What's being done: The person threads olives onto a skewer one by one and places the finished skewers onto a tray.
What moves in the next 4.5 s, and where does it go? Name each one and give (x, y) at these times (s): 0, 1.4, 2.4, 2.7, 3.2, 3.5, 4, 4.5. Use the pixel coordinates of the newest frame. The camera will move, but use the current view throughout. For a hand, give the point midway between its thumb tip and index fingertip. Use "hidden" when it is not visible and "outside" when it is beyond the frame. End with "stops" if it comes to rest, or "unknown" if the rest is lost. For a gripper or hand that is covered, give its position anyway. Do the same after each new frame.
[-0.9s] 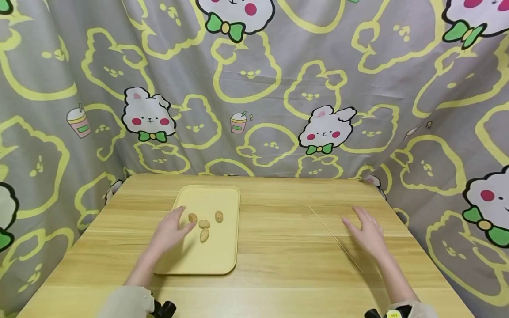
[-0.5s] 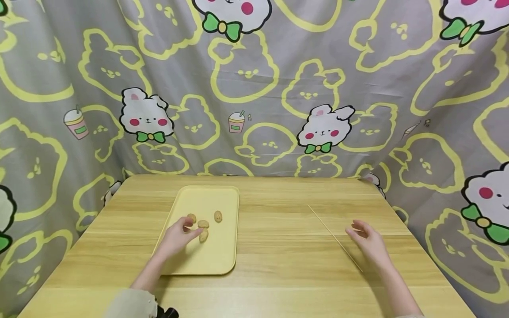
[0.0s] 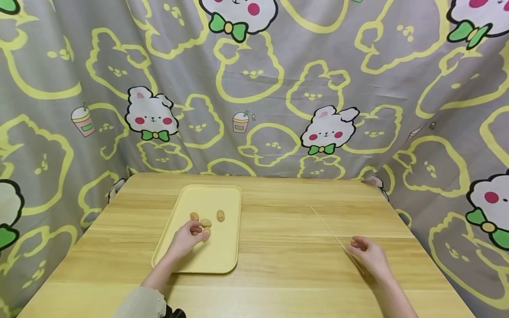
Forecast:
thin wooden skewer: (337, 239) (332, 234) (314, 227) (304, 232) (295, 237) (289, 238) (280, 242) (278, 241)
yellow-brown olive: (206, 232) (205, 231) (209, 224) (217, 225) (225, 228) (228, 227) (231, 225) (232, 227)
left hand: (204, 231) (204, 233) (211, 225) (219, 226) (225, 230) (228, 229) (231, 226) (234, 228)
right hand: (352, 244) (353, 246) (336, 243) (328, 247) (320, 251) (315, 253) (311, 256) (310, 256)

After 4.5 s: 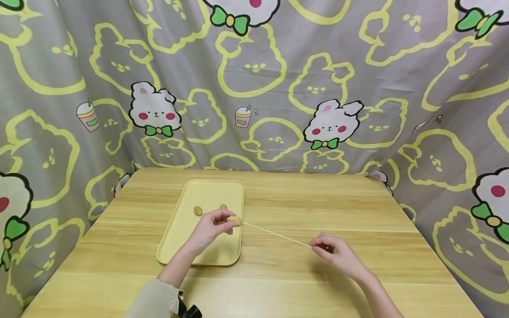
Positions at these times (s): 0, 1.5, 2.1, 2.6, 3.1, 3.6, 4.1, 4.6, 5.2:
thin wooden skewer: (280, 235) (269, 234) (267, 233) (261, 234) (255, 233) (253, 236) (252, 236) (247, 234) (256, 231)
yellow-brown olive: (235, 221) (235, 227) (231, 224) (237, 228) (249, 233) (254, 236) (256, 237) (256, 238) (263, 235)
left hand: (236, 222) (237, 227) (231, 226) (237, 230) (250, 234) (256, 237) (258, 240) (258, 239) (253, 235)
right hand: (312, 250) (302, 250) (309, 248) (303, 249) (296, 248) (292, 250) (290, 251) (280, 252) (283, 248)

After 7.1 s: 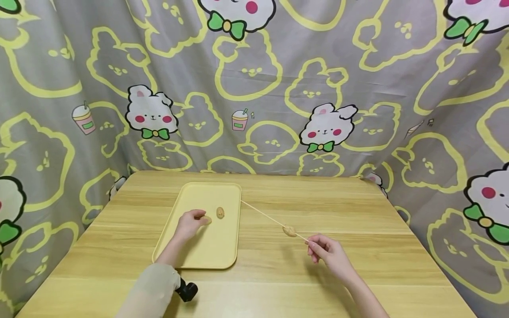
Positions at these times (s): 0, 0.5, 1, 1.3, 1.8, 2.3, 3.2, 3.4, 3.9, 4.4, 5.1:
thin wooden skewer: (280, 223) (280, 225) (277, 228) (276, 232) (278, 237) (278, 237) (276, 240) (275, 239) (276, 239) (274, 243) (272, 242)
yellow-brown olive: (289, 231) (290, 232) (286, 234) (285, 237) (287, 241) (289, 242) (288, 245) (287, 245) (287, 243) (285, 247) (282, 247)
yellow-brown olive: (205, 220) (206, 221) (210, 220) (217, 222) (225, 224) (228, 221) (228, 222) (228, 224) (230, 227) (228, 233) (234, 233)
left hand: (206, 218) (207, 219) (212, 219) (219, 222) (227, 225) (229, 222) (227, 220) (228, 220) (229, 224) (229, 232) (238, 232)
right hand: (308, 246) (309, 247) (304, 248) (304, 250) (307, 253) (309, 253) (308, 256) (307, 255) (307, 253) (306, 256) (303, 255)

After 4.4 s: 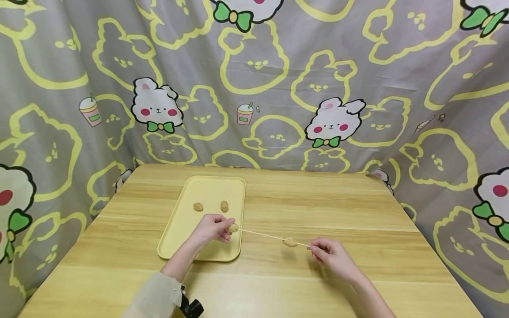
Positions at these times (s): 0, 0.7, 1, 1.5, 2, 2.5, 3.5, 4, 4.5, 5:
thin wooden skewer: (278, 238) (276, 237) (276, 236) (273, 232) (269, 231) (269, 232) (264, 231) (265, 233) (263, 234) (275, 224)
yellow-brown olive: (289, 242) (286, 242) (287, 240) (284, 237) (280, 235) (281, 237) (276, 236) (273, 235) (273, 237) (281, 229)
yellow-brown olive: (233, 228) (238, 227) (241, 225) (243, 224) (246, 224) (249, 227) (253, 228) (258, 229) (258, 231) (267, 222)
left hand: (234, 227) (242, 227) (242, 229) (243, 226) (247, 229) (249, 230) (252, 231) (257, 233) (258, 234) (243, 223)
right hand: (310, 251) (307, 250) (308, 249) (305, 247) (301, 245) (303, 246) (296, 246) (294, 246) (290, 245) (297, 238)

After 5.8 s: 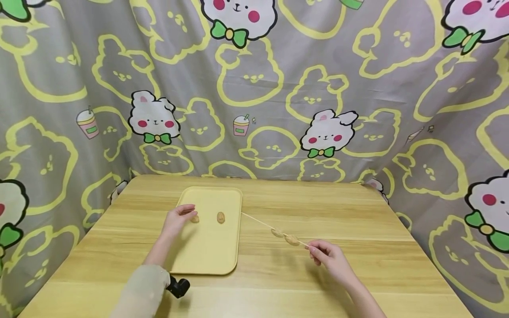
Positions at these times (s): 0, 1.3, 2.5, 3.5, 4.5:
yellow-brown olive: (195, 218) (195, 218) (231, 213) (237, 216) (234, 222)
left hand: (194, 210) (196, 218) (231, 213) (237, 219) (236, 223)

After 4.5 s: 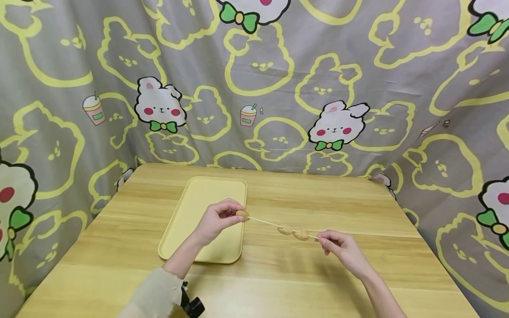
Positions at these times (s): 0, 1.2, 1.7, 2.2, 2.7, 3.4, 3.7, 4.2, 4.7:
thin wooden skewer: (286, 229) (280, 227) (280, 228) (276, 228) (274, 227) (270, 228) stops
yellow-brown olive: (301, 235) (294, 232) (294, 233) (291, 232) (289, 232) (286, 233) (285, 234) stops
yellow-brown olive: (285, 231) (278, 228) (278, 229) (275, 229) (273, 229) (269, 230) stops
yellow-brown olive: (243, 216) (242, 216) (246, 217) (247, 219) (249, 221) (251, 223) stops
left hand: (243, 216) (244, 217) (246, 219) (248, 220) (251, 221) (253, 224) (255, 225) (253, 228) (252, 223)
right hand: (320, 241) (312, 240) (311, 241) (309, 240) (307, 240) (304, 240) (303, 241) (301, 245) (299, 244)

